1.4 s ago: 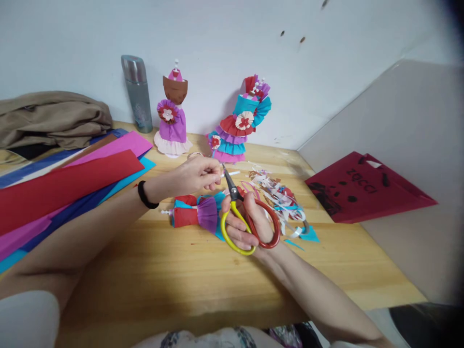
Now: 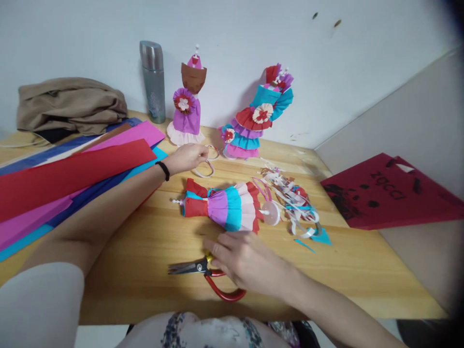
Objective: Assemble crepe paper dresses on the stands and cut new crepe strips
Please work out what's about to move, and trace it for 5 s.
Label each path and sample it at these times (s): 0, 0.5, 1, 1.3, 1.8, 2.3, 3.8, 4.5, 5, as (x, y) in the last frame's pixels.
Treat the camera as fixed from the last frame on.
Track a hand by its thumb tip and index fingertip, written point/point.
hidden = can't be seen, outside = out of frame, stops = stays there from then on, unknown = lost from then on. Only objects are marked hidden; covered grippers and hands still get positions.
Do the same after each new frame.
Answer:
short strip of white tape: (208, 147) (233, 163) (222, 186) (216, 188) (207, 202) (196, 203) hidden hidden hidden
left hand: (204, 158)/(203, 162) (225, 166)/(218, 170) (209, 186)/(203, 193) (209, 193)/(201, 198) (201, 204)/(195, 209) unknown
right hand: (213, 257)/(205, 247) (238, 171)/(240, 168) (238, 183)/(231, 182) (224, 190)/(222, 192) (218, 202)/(221, 210) (205, 203)/(209, 209) (206, 200)/(210, 206) (205, 201)/(211, 205) (208, 202)/(212, 202)

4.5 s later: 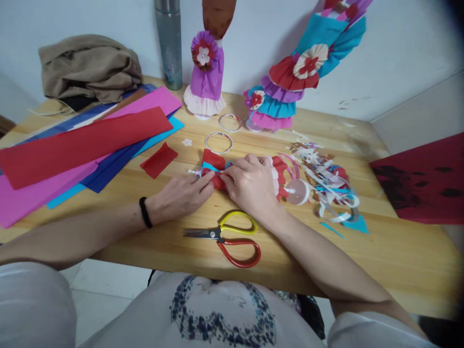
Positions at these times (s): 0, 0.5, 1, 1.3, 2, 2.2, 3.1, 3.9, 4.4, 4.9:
left hand: (205, 187)/(206, 185) (205, 189)/(210, 185) (202, 189)/(209, 185) (203, 189)/(206, 186) (204, 187)/(204, 189) (204, 187)/(205, 188) (208, 187)/(214, 183) stops
right hand: (221, 173)/(227, 178) (224, 174)/(229, 174) (228, 172)/(229, 175) (227, 175)/(219, 175) (229, 173)/(221, 174) (226, 176)/(220, 178) (226, 175)/(220, 177) (218, 159)/(216, 153) (226, 162)/(221, 164) (225, 169)/(218, 169)

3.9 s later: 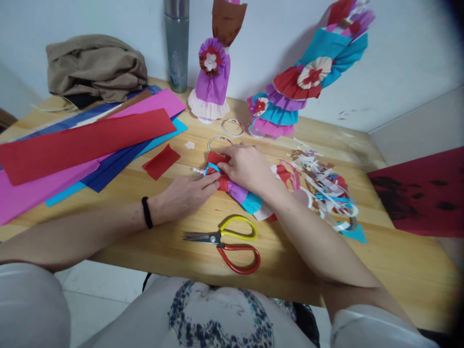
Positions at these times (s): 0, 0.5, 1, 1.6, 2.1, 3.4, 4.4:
left hand: (207, 191)/(216, 185) (210, 186)/(219, 184) (211, 186)/(216, 186) (211, 186)/(217, 187) (213, 183)/(219, 183) (213, 167)/(213, 172) (216, 169)/(214, 174)
right hand: (221, 163)/(219, 156) (228, 166)/(223, 168) (227, 174)/(220, 173) (225, 178)/(224, 181) (227, 180)/(224, 181) (229, 180)/(225, 181) (231, 168)/(229, 172)

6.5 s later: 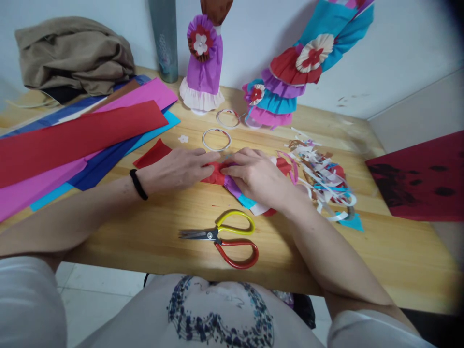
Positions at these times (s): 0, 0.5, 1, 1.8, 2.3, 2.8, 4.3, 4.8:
red-bodice crepe paper dress on a stand: (234, 181) (239, 179) (240, 180) (244, 172) (251, 157) (270, 118) (311, 126) (313, 124)
left hand: (204, 172)/(206, 178) (190, 133)/(192, 138) (182, 121)/(185, 136) (182, 119)/(185, 135) (191, 38)/(209, 48) (289, 48)/(294, 30) (366, 53)/(347, 71) (388, 37)/(338, 72)
right hand: (231, 173)/(221, 176) (280, 157)/(264, 156) (292, 200)/(294, 209) (291, 184)/(283, 184) unknown

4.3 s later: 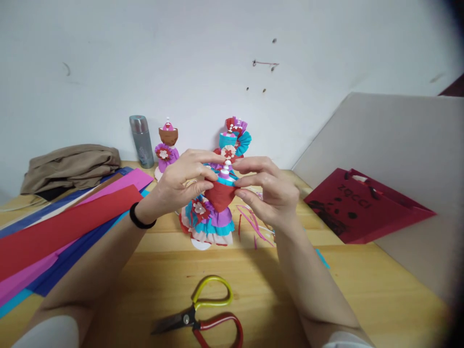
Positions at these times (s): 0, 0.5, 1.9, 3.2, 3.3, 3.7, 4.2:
left hand: (217, 184)/(218, 186) (218, 181)/(213, 188) (215, 179)/(214, 185) (202, 171)/(211, 171) (201, 173)/(210, 173) (205, 177)/(209, 178) (209, 183)/(216, 181)
right hand: (237, 190)/(234, 190) (239, 187)/(235, 194) (242, 185)/(240, 188) (233, 193)/(233, 171) (230, 196)/(230, 173) (227, 198)/(225, 177) (228, 191)/(228, 188)

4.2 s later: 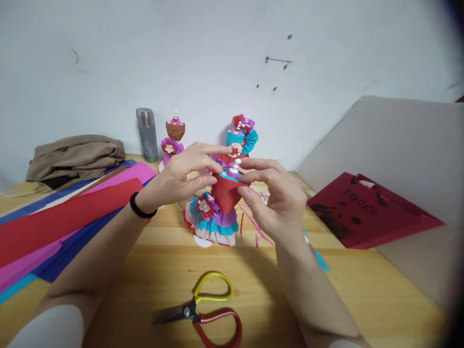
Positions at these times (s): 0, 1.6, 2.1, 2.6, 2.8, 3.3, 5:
red-bodice crepe paper dress on a stand: (219, 209) (219, 208) (223, 206) (221, 207) (227, 213) (199, 238) (186, 239)
left hand: (219, 178)/(225, 177) (186, 161)/(183, 184) (185, 219)/(185, 220) (200, 246)/(202, 238) (201, 247)/(204, 243) (151, 219)/(144, 223) (156, 204)/(146, 214)

